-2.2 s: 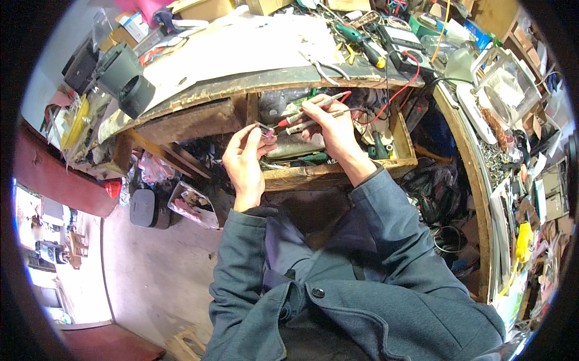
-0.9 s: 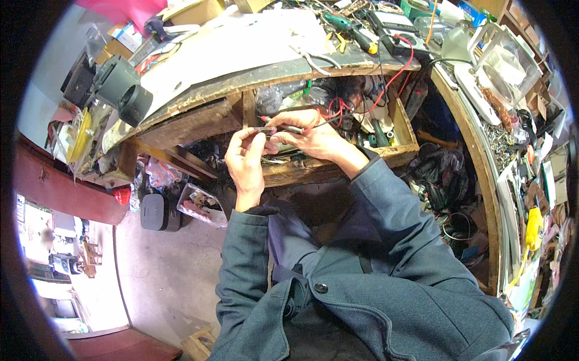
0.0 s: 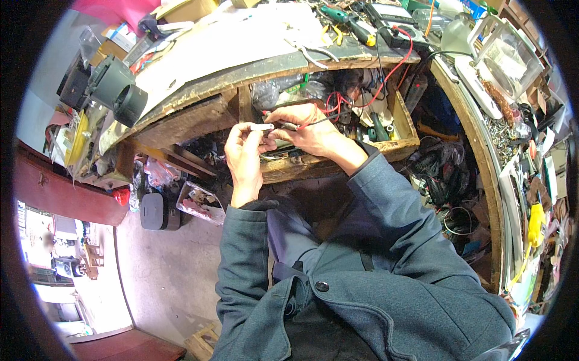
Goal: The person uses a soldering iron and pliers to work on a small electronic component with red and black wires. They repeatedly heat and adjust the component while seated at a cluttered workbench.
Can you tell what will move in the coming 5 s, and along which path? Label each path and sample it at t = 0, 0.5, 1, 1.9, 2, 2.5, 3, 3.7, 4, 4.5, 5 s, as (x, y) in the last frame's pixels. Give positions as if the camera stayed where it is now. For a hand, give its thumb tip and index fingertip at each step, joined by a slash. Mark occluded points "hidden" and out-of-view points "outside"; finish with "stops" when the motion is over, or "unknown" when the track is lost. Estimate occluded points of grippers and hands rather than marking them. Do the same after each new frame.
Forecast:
right hand: (274, 134)/(270, 122) (274, 135)/(271, 124) (273, 134)/(271, 124) (273, 135)/(274, 126) (273, 135)/(274, 126) (273, 135)/(274, 126) (272, 135)/(274, 127) (273, 135)/(274, 125) (273, 134)/(273, 125) (273, 133)/(273, 124) (284, 113)/(297, 119)

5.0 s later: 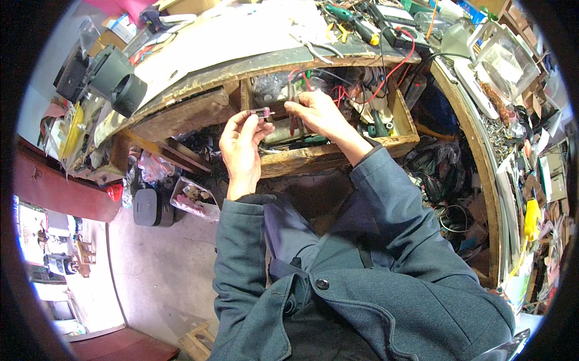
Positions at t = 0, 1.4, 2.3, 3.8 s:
pair of red and black test probes: (296, 110) (281, 129) stops
gray needle-nose pliers: (309, 45) (334, 35) (292, 121) (291, 125)
right hand: (287, 106)/(299, 114) (342, 38)/(335, 46) (315, 134)/(317, 132) (310, 140)/(313, 137)

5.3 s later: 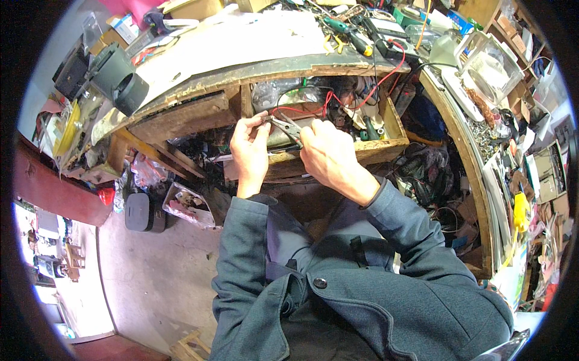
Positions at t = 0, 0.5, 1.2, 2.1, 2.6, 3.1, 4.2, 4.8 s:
right hand: (309, 146)/(312, 143) (308, 148)/(310, 143) (311, 151)/(319, 145) (307, 148)/(316, 143) (305, 148)/(315, 144) (307, 151)/(318, 145) (302, 154)/(307, 146) (301, 156)/(309, 147)

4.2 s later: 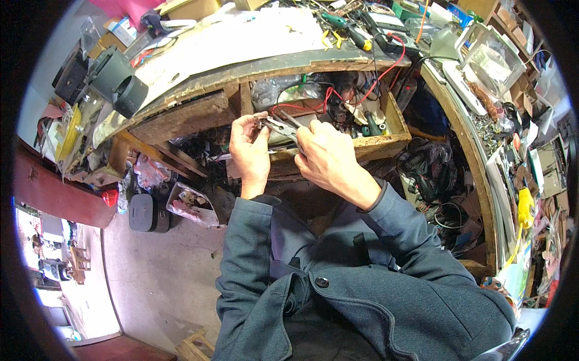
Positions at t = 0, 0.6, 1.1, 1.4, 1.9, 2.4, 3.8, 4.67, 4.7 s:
gray needle-nose pliers: (288, 130) (287, 131) (287, 131) (288, 130) (293, 129) (294, 131) (307, 96) (301, 52) (299, 52)
right hand: (303, 151)/(308, 143) (302, 153)/(309, 144) (302, 152)/(307, 143) (303, 150)/(309, 142) (308, 150)/(315, 143) (308, 152)/(315, 143) (314, 112)/(326, 109) (307, 55)/(316, 49) (306, 53)/(315, 47)

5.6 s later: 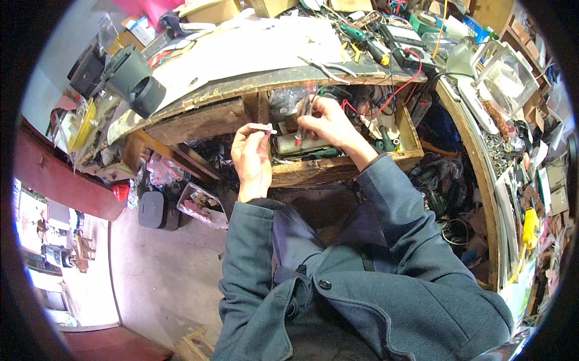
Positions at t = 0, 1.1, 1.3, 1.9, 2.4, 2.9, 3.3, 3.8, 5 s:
pair of red and black test probes: (304, 116) (316, 107) (323, 103) (330, 103) (329, 102) (329, 101) (312, 108) (311, 112) (325, 107)
right hand: (300, 119)/(302, 115) (307, 100)/(306, 105) (305, 101)/(305, 106) (302, 103)/(303, 108) (304, 102)/(305, 108) (303, 102)/(305, 108) (306, 102)/(306, 107) (302, 107)/(303, 112) (299, 109)/(300, 112)

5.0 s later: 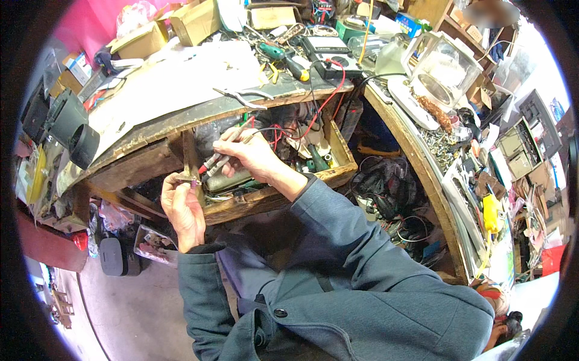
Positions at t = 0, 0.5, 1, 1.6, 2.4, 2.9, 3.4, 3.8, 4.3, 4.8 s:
small metal component with pink end: (187, 180) (187, 180) (192, 176) (195, 169) (203, 169) (200, 175) (196, 173) (200, 174) stops
pair of red and black test probes: (223, 153) (222, 152) (224, 151) (228, 146) (234, 143) (247, 137) (222, 159) (222, 162) (222, 167) (220, 168)
left hand: (185, 183)/(179, 175) (184, 183)/(179, 175) (188, 179)/(181, 170) (191, 174)/(186, 166) (201, 175)/(193, 167) (197, 179)/(187, 166) (203, 178)/(182, 160) (209, 181)/(186, 163) stops
right hand: (217, 145)/(220, 147) (217, 144)/(218, 148) (221, 141)/(222, 144) (226, 133)/(227, 139) (239, 117)/(238, 128) (243, 113)/(238, 127) (211, 183)/(211, 172) stops

